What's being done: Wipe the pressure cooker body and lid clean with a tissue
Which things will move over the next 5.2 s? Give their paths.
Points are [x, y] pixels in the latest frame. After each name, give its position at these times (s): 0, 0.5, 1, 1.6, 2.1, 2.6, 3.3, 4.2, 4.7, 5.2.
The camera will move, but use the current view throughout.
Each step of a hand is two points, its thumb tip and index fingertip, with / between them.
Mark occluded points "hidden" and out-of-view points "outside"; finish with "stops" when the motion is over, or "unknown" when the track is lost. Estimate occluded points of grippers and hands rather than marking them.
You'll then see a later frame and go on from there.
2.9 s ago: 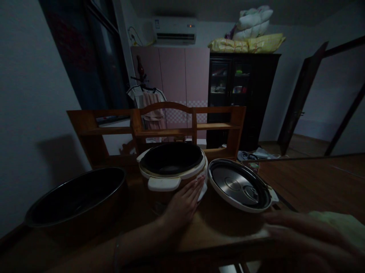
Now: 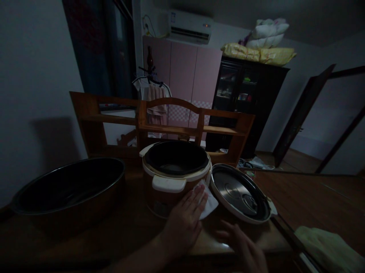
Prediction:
white tissue: [206, 199] [210, 216] [225, 196] [192, 192] [191, 190] [190, 192] [189, 197] [187, 198] [190, 197] [185, 194]
left hand: [196, 217]/[208, 195] [196, 248]/[210, 221] [155, 234]/[147, 213] [160, 224]/[146, 208] [162, 223]/[152, 205] [166, 221]/[149, 206] [165, 220]/[153, 205] [167, 221]/[155, 205] [166, 222]/[155, 207] [191, 208]/[196, 192]
right hand: [246, 225]/[233, 222] [210, 212]/[205, 205] [216, 200]/[223, 193] [185, 200]/[202, 185] [182, 193]/[202, 182] [180, 197]/[203, 188] [181, 208]/[197, 191] [179, 208]/[195, 190] [188, 202]/[203, 191] [176, 195]/[193, 182]

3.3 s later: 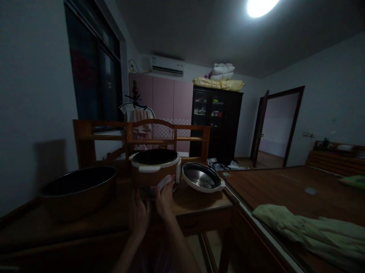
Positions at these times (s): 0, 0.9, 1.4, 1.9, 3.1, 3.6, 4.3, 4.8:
white tissue: [164, 182] [164, 183] [165, 181] [161, 179] [172, 175] [169, 175] [174, 176] [171, 182]
left hand: [148, 199]/[139, 190] [149, 199]/[141, 189] [149, 200]/[141, 189] [168, 193]/[170, 179] [171, 197]/[175, 183] [171, 196]/[173, 182] [173, 196]/[175, 185] [171, 199]/[173, 188]
right hand: [159, 188]/[170, 178] [157, 189]/[169, 179] [163, 184]/[175, 177] [155, 179]/[167, 171] [160, 178]/[171, 172] [157, 178]/[168, 171] [163, 178]/[172, 175] [163, 183]/[173, 180]

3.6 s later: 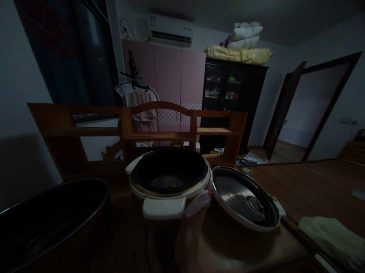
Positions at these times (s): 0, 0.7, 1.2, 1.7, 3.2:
white tissue: [197, 203] [206, 201] [201, 213] [198, 211] [190, 211]
left hand: [198, 226]/[201, 206] [200, 226]/[203, 208] [199, 235]/[202, 215] [208, 231]/[204, 208] [203, 226]/[194, 204]
right hand: [177, 209]/[195, 193] [188, 207]/[199, 197] [189, 218]/[203, 205] [178, 214]/[193, 201] [177, 222]/[201, 203]

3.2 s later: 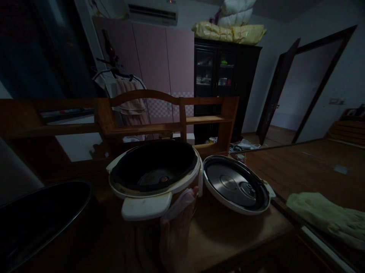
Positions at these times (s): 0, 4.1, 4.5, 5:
white tissue: [180, 204] [174, 220] [193, 186] [171, 223]
left hand: [196, 217]/[185, 196] [160, 246]/[142, 229] [164, 245]/[148, 232] [155, 253]/[137, 239]
right hand: [166, 218]/[192, 195] [161, 243]/[185, 217] [184, 197]/[202, 179] [166, 254]/[156, 229]

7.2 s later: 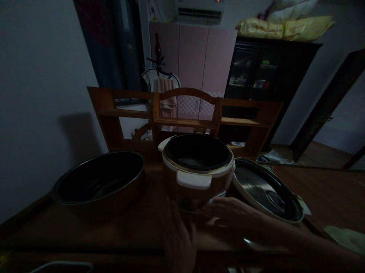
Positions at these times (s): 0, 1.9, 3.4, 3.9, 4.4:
white tissue: hidden [223, 238] [238, 247] [237, 218] [227, 177]
brown and white pressure cooker body: [198, 172] [201, 174] [195, 175] [190, 174] [189, 174]
left hand: [188, 218]/[174, 204] [229, 177]/[210, 160] [195, 173]/[189, 168] [176, 168]/[177, 166] [172, 167]/[178, 166]

